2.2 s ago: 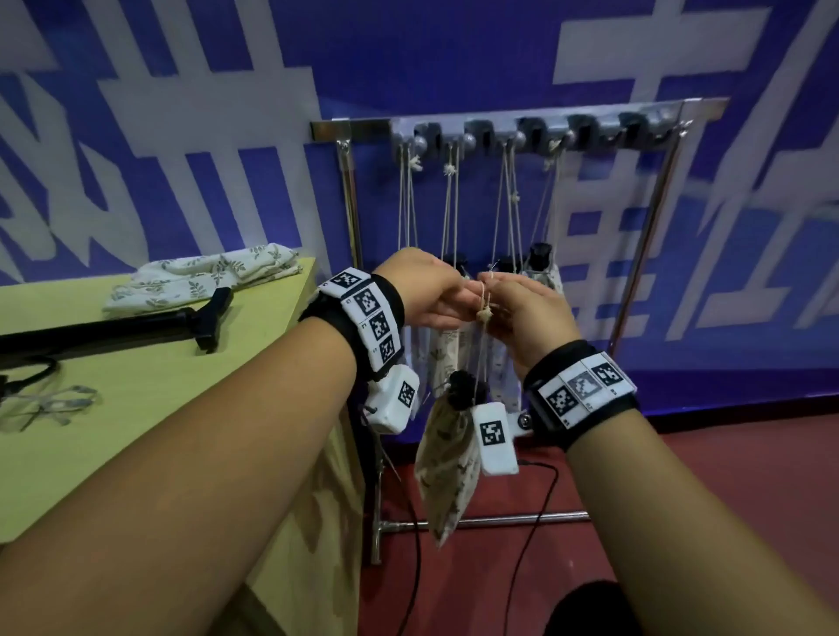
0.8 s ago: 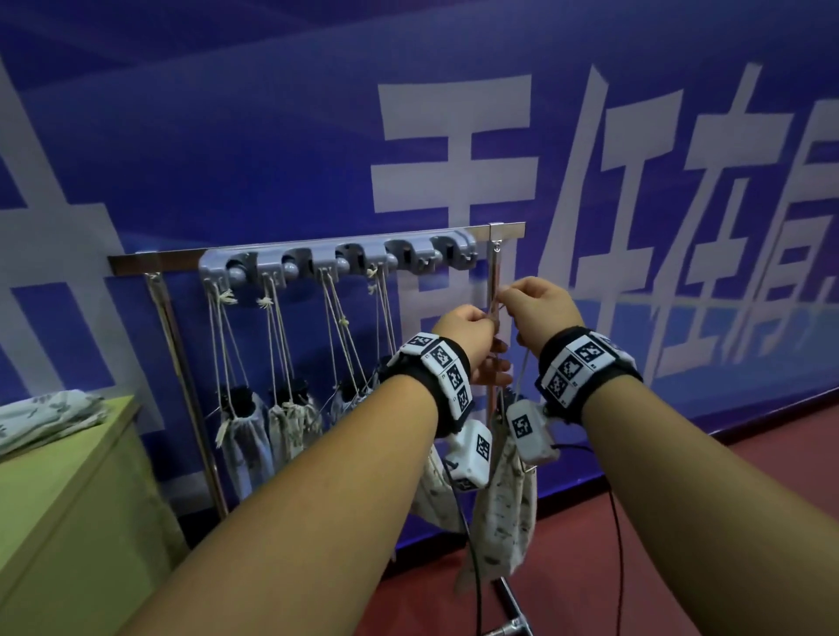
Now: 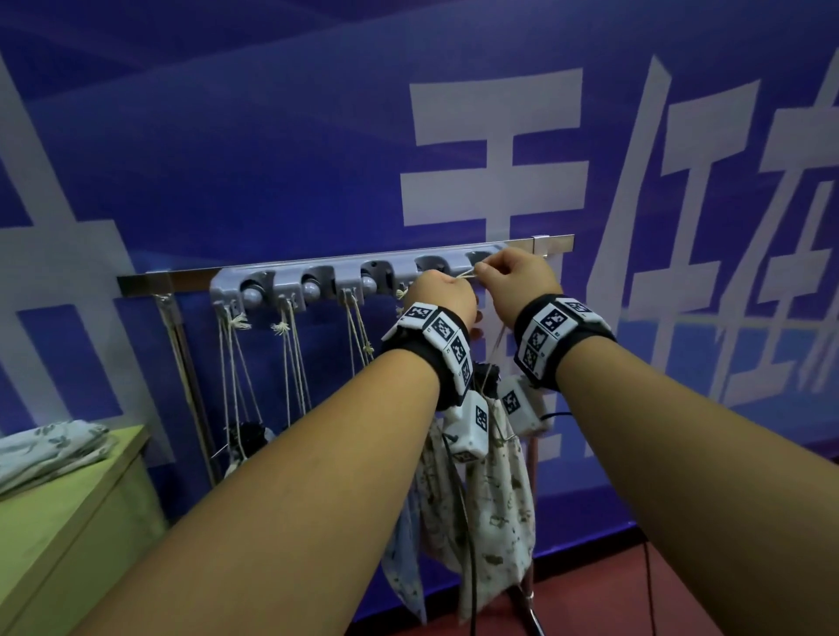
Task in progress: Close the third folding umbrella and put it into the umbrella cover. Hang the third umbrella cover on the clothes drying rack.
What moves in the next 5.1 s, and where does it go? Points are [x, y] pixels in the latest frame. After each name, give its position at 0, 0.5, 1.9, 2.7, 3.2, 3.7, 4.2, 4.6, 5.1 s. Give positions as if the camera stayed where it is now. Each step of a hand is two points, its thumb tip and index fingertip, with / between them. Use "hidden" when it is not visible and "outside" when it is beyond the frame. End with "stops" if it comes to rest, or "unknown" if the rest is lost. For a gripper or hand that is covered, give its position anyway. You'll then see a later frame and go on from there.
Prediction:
cream drawstring bag with small prints: [498, 498] [493, 507] [405, 549] stops
left hand: [458, 283]/[469, 287] [468, 320]/[476, 321] outside outside outside outside outside outside outside
right hand: [483, 260]/[478, 267] [488, 287]/[481, 297] outside outside outside outside outside outside outside

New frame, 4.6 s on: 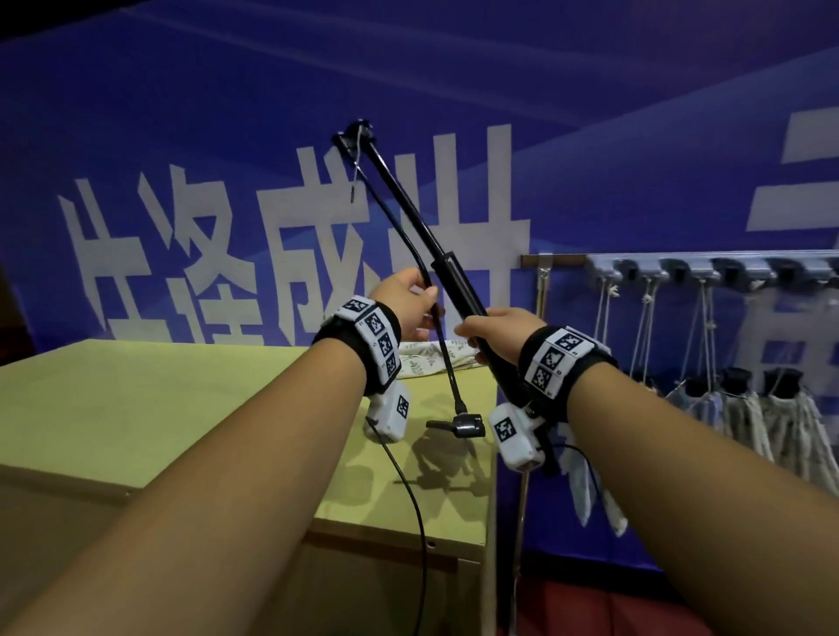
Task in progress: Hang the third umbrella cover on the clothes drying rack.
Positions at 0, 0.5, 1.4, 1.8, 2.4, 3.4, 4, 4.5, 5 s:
black hand pump with hose: [459, 288] [554, 297] [623, 365] [601, 370] [600, 374] [614, 376] [580, 393] [570, 434] [559, 463]
left hand: [434, 289]/[436, 294] [540, 343]/[539, 347] [603, 435]/[603, 429] [604, 448]/[603, 436] [575, 452]/[577, 442] [566, 458]/[569, 446] [576, 477]/[569, 474] [573, 478]/[558, 480] [559, 454]/[561, 470]
right hand: [458, 330]/[464, 334] [546, 321]/[539, 334] [593, 338]/[594, 355] [590, 365]/[591, 364] [587, 407]/[581, 394] [594, 409]/[587, 403] [570, 428]/[574, 416] [562, 456]/[563, 461] [564, 456]/[554, 469]

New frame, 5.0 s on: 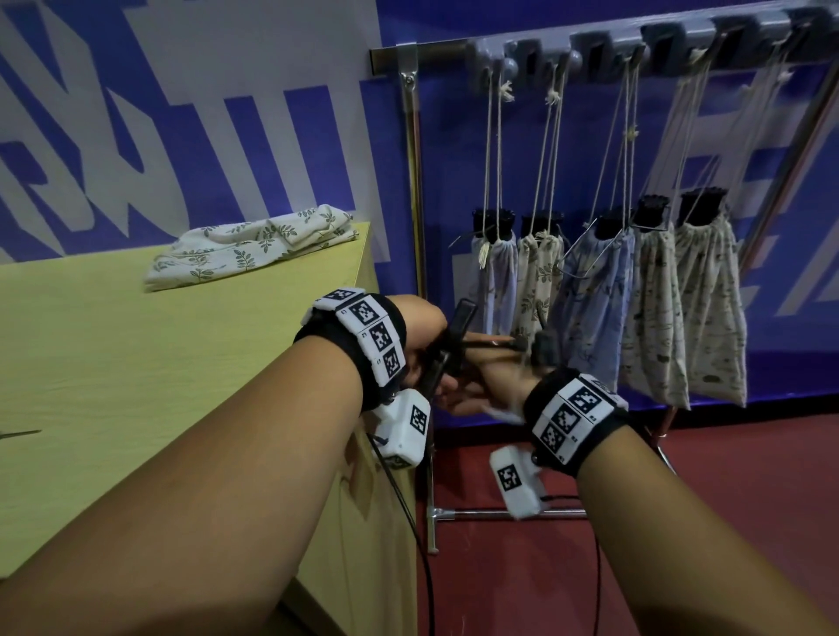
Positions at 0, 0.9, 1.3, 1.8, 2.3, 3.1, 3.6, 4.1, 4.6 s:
black hand pump with hose: [439, 361] [477, 420] [548, 472] [495, 434] [497, 434] [341, 490] [368, 510] [376, 512] [369, 527]
left hand: [447, 343]/[452, 361] [443, 338]/[454, 348] [496, 307]/[486, 329] [464, 324]/[469, 320] [436, 272]/[451, 263] [159, 262]/[184, 235] [37, 354]/[52, 341] [15, 432]/[27, 421] [60, 343]/[56, 334]
right hand: [454, 345]/[443, 363] [483, 292]/[467, 294] [502, 310]/[494, 321] [474, 306]/[470, 310] [448, 225]/[448, 236] [194, 198]/[224, 221] [109, 269]/[143, 293] [64, 288]/[111, 308] [107, 266]/[138, 290]

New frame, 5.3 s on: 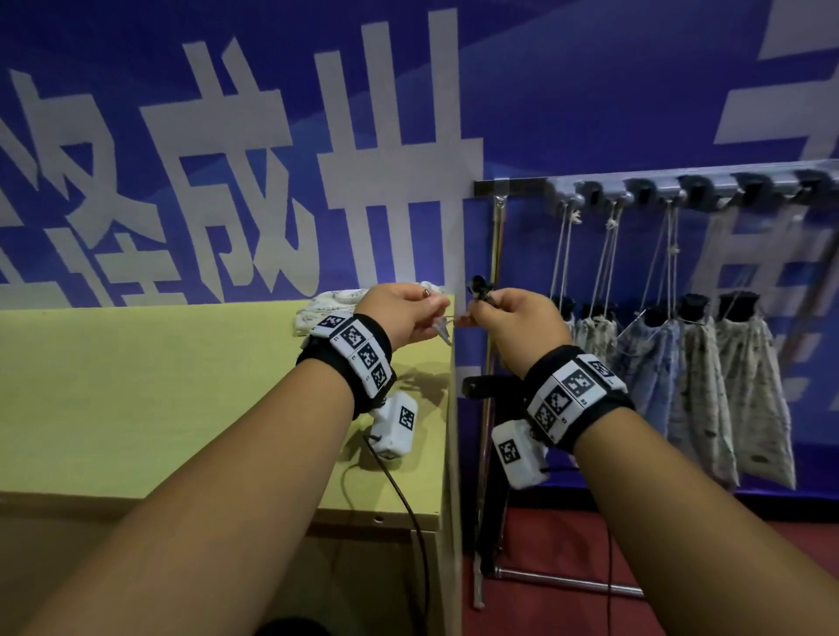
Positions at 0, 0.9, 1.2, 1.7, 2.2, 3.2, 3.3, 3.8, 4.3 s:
black hand pump with hose: [496, 479] [565, 469] [567, 471] [549, 458] [557, 461] [555, 462] [556, 460] [552, 453] [544, 420]
small metal inflation needle: hidden [530, 320] [526, 334] [528, 333] [526, 342] hidden hidden hidden hidden
left hand: [440, 301]/[447, 307] [532, 330]/[535, 323] [529, 343]/[527, 333] [530, 340]/[538, 328] [527, 353]/[532, 339] [528, 344]/[525, 351] [537, 324]/[534, 336] [556, 347]/[553, 340] [533, 301]/[530, 304]
right hand: [477, 301]/[470, 316] [564, 336]/[564, 349] [561, 347]/[559, 358] [566, 347]/[554, 354] [561, 349]/[561, 355] [549, 357]/[551, 358] [546, 357]/[551, 357] [541, 360]/[540, 358] [540, 392]/[581, 375]

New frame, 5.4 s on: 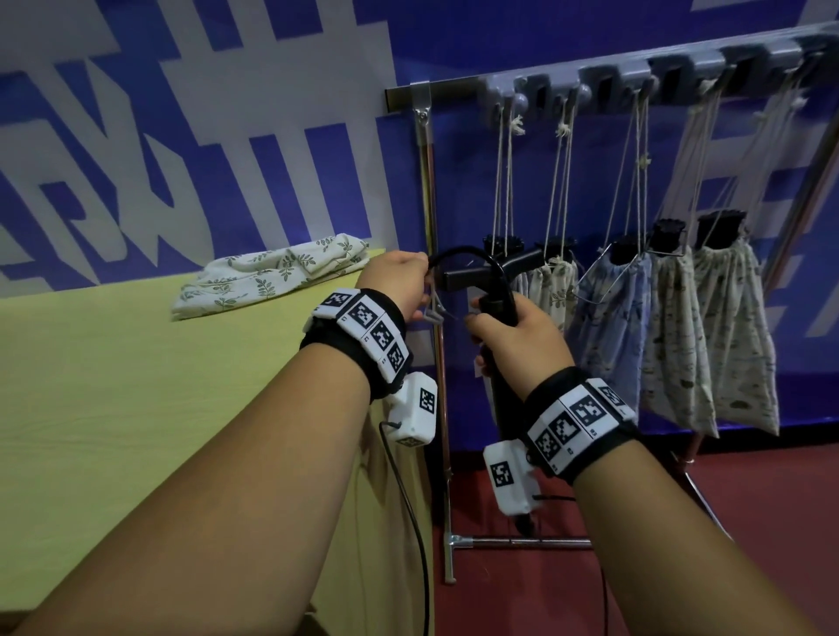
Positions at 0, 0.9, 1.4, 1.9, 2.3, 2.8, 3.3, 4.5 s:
black hand pump with hose: [507, 393] [456, 350] [453, 337] [425, 327] [509, 287] [540, 355] [526, 380] [508, 424]
white leaf-print drawstring bag: [270, 275] [304, 249] [324, 234] [342, 188] [421, 224] [440, 356] [459, 370] [451, 390]
right hand: [470, 317]/[473, 311] [406, 253]/[412, 259] [414, 240]/[423, 249] [382, 136]/[403, 147] [478, 99]/[501, 113] [482, 185]/[488, 219] [489, 210]/[491, 205] [472, 353]/[481, 342]

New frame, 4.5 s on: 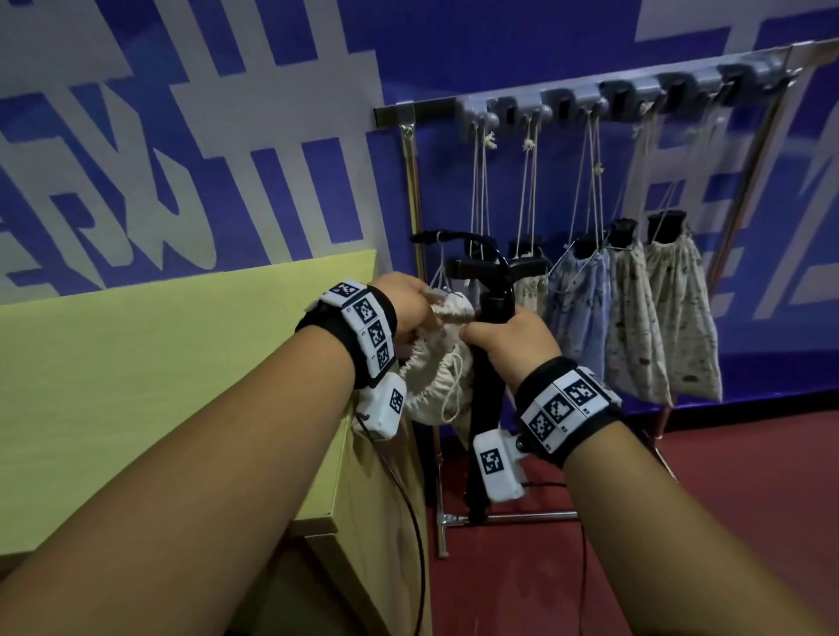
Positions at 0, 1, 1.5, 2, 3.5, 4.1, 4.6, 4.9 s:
black hand pump with hose: [488, 393] [530, 384] [539, 400] [555, 416] [480, 376] [505, 460] [475, 443] [468, 435]
white leaf-print drawstring bag: [439, 367] [460, 372] [460, 370] [458, 374] [451, 375] [448, 369] [449, 350] [447, 347]
left hand: [439, 325]/[445, 306] [447, 298]/[436, 308] [434, 320]/[425, 312] [432, 318]/[436, 307] [473, 311]/[473, 303] [487, 335]/[494, 323] [452, 321]/[472, 301] [445, 309]/[459, 290]
right hand: [456, 335]/[463, 326] [493, 308]/[500, 306] [505, 328]/[507, 324] [513, 342]/[516, 339] [469, 390]/[473, 390] [456, 377]/[456, 386] [457, 373]/[456, 371] [451, 386]/[450, 376]

